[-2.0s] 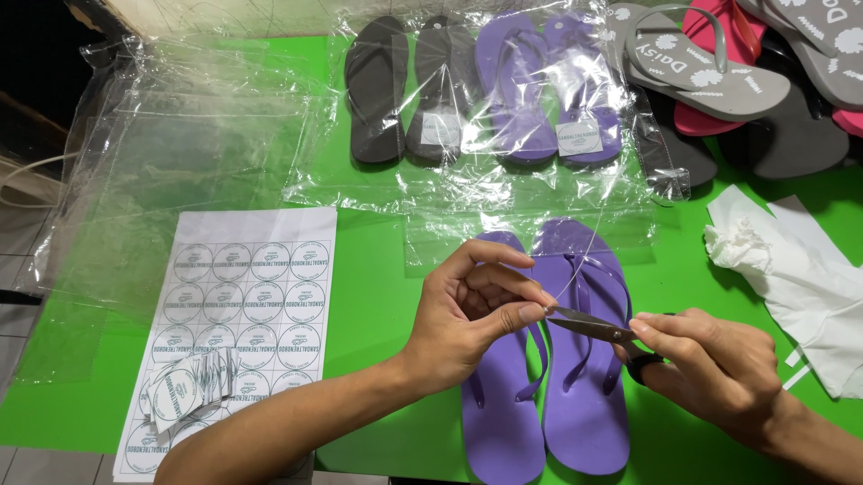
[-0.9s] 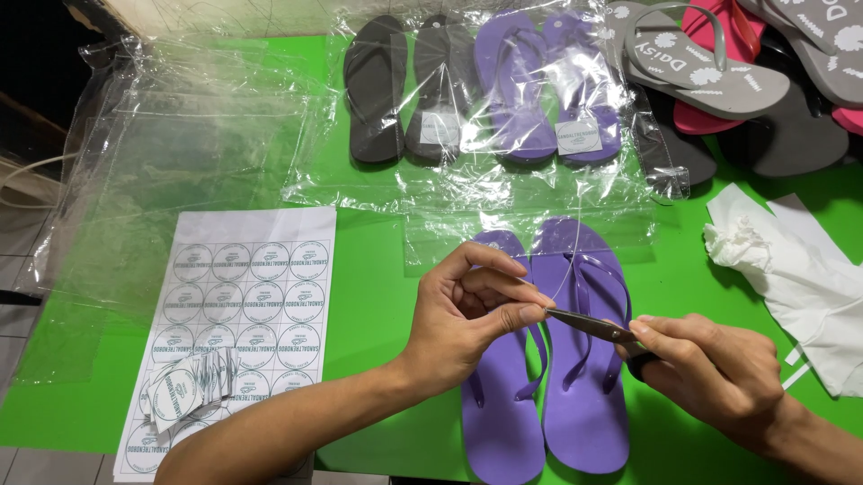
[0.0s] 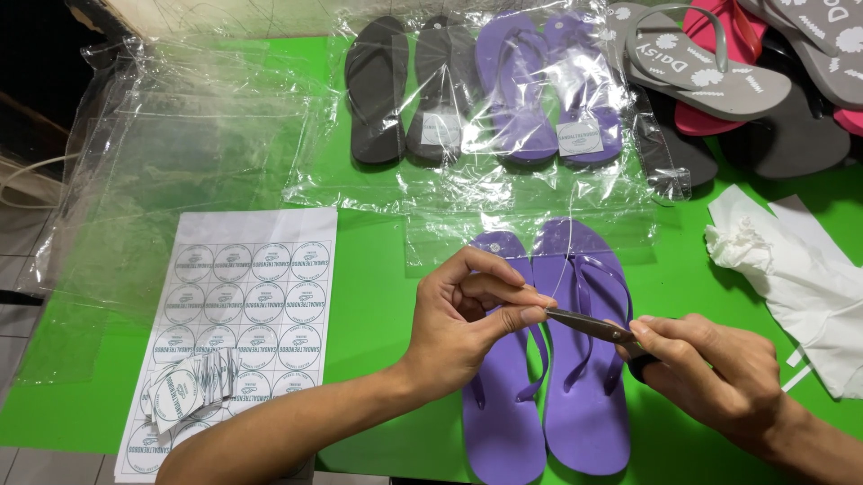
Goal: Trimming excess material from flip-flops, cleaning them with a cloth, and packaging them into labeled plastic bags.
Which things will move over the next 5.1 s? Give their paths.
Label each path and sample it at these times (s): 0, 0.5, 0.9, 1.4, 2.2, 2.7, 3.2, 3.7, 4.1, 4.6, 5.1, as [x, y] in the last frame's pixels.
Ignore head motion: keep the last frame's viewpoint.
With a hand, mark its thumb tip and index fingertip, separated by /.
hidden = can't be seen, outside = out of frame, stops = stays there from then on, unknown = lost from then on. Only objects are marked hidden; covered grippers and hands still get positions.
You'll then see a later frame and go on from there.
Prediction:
black-handled scissors: [620, 335] [618, 336] [623, 335] [652, 299] [712, 327] [712, 324] [708, 320] [773, 340] stops
thin plastic loop fastener: [566, 267] [576, 267] [579, 285] [552, 273] [562, 268] [556, 364] [486, 340] [517, 340] [531, 338] [548, 335] [573, 318]
left hand: [543, 315]/[518, 288] [542, 310]/[518, 285] [543, 315]/[524, 286] [522, 282]/[527, 275] [527, 273]/[527, 267] [532, 287]/[527, 287] [458, 338]/[456, 342] [495, 322]/[496, 329] [494, 331]/[500, 334] [498, 355]/[497, 357] [526, 330]/[531, 329]
right hand: [635, 339]/[639, 329] [623, 345]/[635, 328] [631, 344]/[641, 328] [627, 327]/[660, 284] [742, 357]/[729, 326] [722, 359]/[740, 328] [725, 357]/[732, 331] [611, 347]/[606, 318] [577, 337]/[567, 309] [573, 353]/[560, 321] [626, 319]/[618, 317]

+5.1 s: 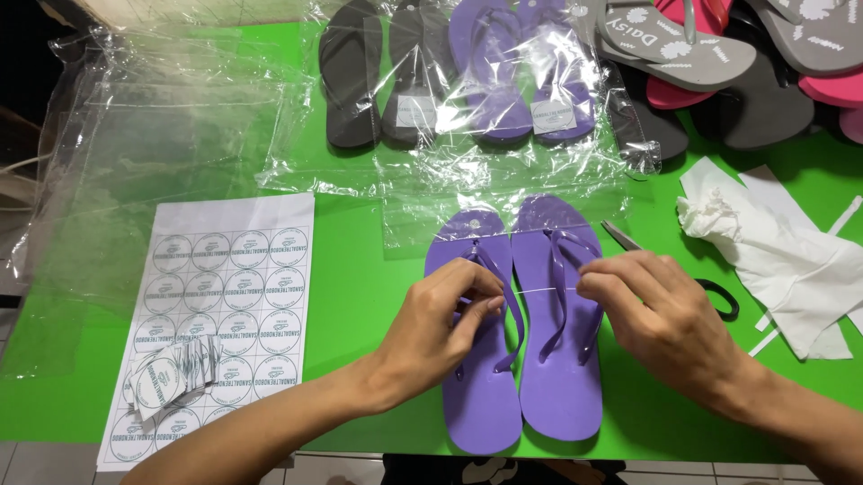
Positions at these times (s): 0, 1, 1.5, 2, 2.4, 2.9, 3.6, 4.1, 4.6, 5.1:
thin plastic loop fastener: [541, 290] [538, 298] [536, 300] [534, 306] [535, 308] [536, 314] [536, 310] [533, 312] stops
left hand: [496, 303]/[500, 301] [514, 304]/[531, 296] [527, 306]/[516, 272] [529, 314]/[513, 278] [529, 315]/[517, 276] [528, 318]/[520, 296] [531, 320]/[519, 271] [527, 315]/[522, 279] [526, 313]/[527, 304] [528, 317]/[527, 312]
right hand: [593, 289]/[585, 288] [561, 291]/[545, 301] [550, 295]/[550, 295] [548, 301]/[546, 302] [547, 307]/[541, 304] [546, 314]/[554, 322] [540, 307]/[549, 304] stops

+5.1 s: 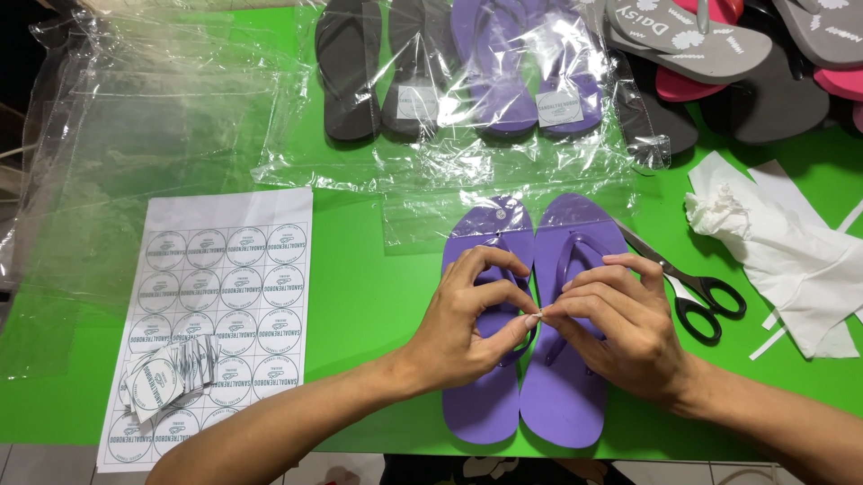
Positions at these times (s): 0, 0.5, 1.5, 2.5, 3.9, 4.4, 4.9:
thin plastic loop fastener: [538, 315] [558, 325] [558, 325] [558, 325] hidden hidden [678, 290]
purple flip-flop with size sticker: [485, 325] [485, 325] [485, 325] [485, 325] [525, 380] [755, 451] [633, 315]
purple flip-flop: [568, 323] [568, 323] [568, 323] [568, 323] [601, 326] [774, 323] [727, 220]
clear plastic bag: [507, 155] [507, 155] [509, 157] [504, 159] [517, 176] [533, 180] [491, 203]
left hand: [535, 319]/[534, 313] [508, 298]/[507, 256] [441, 218]/[429, 208] [406, 224]/[411, 224] [428, 302]/[439, 279] [442, 336]/[480, 291] [464, 338]/[462, 320]
right hand: [546, 308]/[553, 310] [576, 299]/[581, 264] [613, 219]/[607, 187] [589, 250]/[592, 242] [569, 378]/[553, 353] outside/[847, 443] [681, 308]/[674, 235]

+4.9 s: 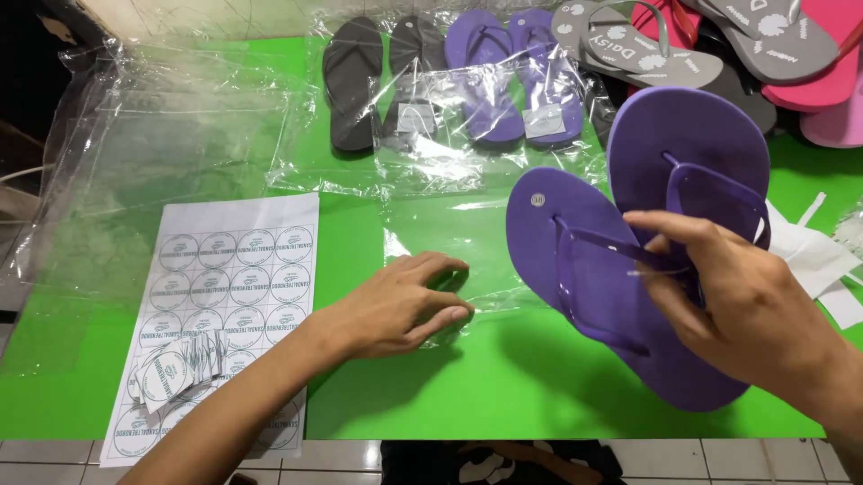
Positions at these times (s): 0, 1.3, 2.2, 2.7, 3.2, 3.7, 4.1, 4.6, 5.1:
purple flip-flop with size sticker: [615, 294] [628, 385] [589, 353] [517, 283] [502, 233] [492, 207] [495, 190] [480, 171] [468, 145]
purple flip-flop: [692, 209] [534, 287] [573, 254] [581, 312] [561, 264] [553, 242] [548, 233] [544, 210] [528, 168]
clear plastic bag: [485, 195] [489, 184] [494, 168] [503, 160] [510, 141] [513, 138] [511, 132] [519, 146] [496, 145]
left hand: [464, 321]/[461, 310] [462, 320]/[471, 292] [465, 295]/[471, 215] [460, 274]/[506, 212] [422, 240]/[482, 198] [413, 243]/[434, 241] [456, 263]/[471, 214] [502, 298]/[508, 275] [515, 337]/[522, 289]
right hand: [655, 282]/[643, 215] [595, 312]/[550, 303] [578, 288]/[542, 281] [534, 232]/[506, 212] [530, 192]/[501, 166] [527, 172]/[497, 137] [541, 143]/[511, 108] [509, 123]/[482, 94] [487, 100]/[463, 90]

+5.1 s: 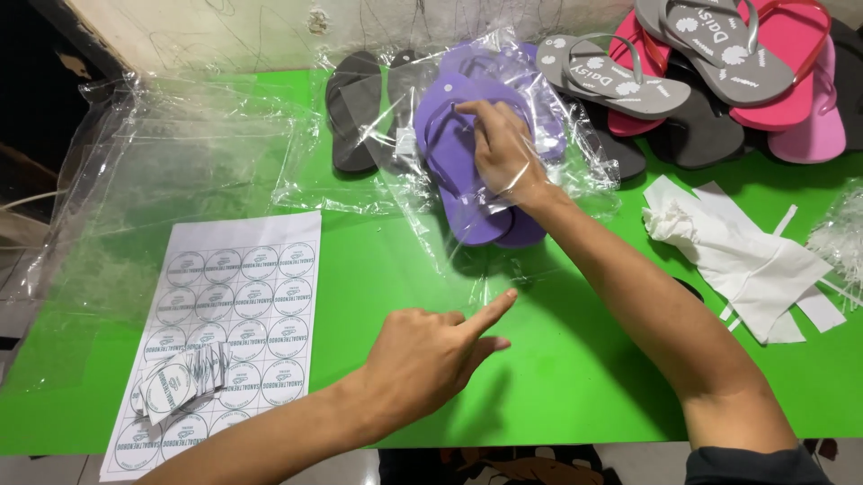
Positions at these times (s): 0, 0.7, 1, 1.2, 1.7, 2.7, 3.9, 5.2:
purple flip-flop with size sticker: [462, 162] [479, 146] [476, 136] [478, 147] [477, 151] [475, 196] [450, 247] [449, 230]
purple flip-flop: [519, 182] [539, 134] [538, 129] [540, 142] [538, 143] [530, 202] [512, 209] [509, 195]
clear plastic bag: [488, 162] [526, 161] [530, 155] [529, 169] [530, 171] [525, 227] [511, 278] [495, 266]
left hand: [508, 334]/[514, 289] [554, 210]/[575, 191] [541, 253]/[568, 205] [449, 147]/[438, 103] [443, 168]/[410, 147] [464, 237]/[438, 168] [433, 301]/[403, 233] [410, 246]/[411, 237]
right hand: [479, 120]/[458, 112] [507, 102]/[500, 73] [493, 95]/[486, 73] [491, 112]/[486, 88] [499, 150]/[506, 99] [533, 254]/[544, 202] [544, 282]/[537, 242] [472, 258]/[480, 218]

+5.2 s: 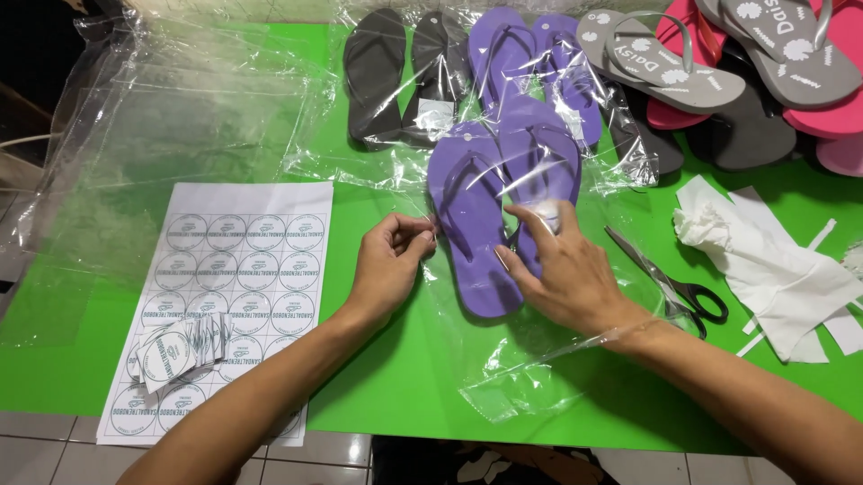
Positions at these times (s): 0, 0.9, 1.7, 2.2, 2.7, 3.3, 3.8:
purple flip-flop with size sticker: [473, 221] [473, 218] [469, 246] [472, 254] [468, 270] [478, 289] [486, 280]
purple flip-flop: [542, 189] [535, 182] [539, 220] [538, 222] [531, 229] [524, 231] [521, 215]
clear plastic bag: [519, 263] [522, 271] [534, 291] [525, 298] [522, 302] [513, 299] [517, 287]
left hand: [430, 234]/[431, 224] [392, 202]/[405, 193] [412, 213]/[420, 199] [403, 201]/[423, 193] [390, 187]/[397, 178] [401, 203]/[394, 187] [399, 204]/[396, 182]
right hand: [497, 253]/[507, 210] [515, 221]/[516, 194] [531, 311]/[565, 223] [533, 317]/[559, 230] [544, 321]/[558, 236] [543, 303]/[563, 228] [543, 280]/[563, 217]

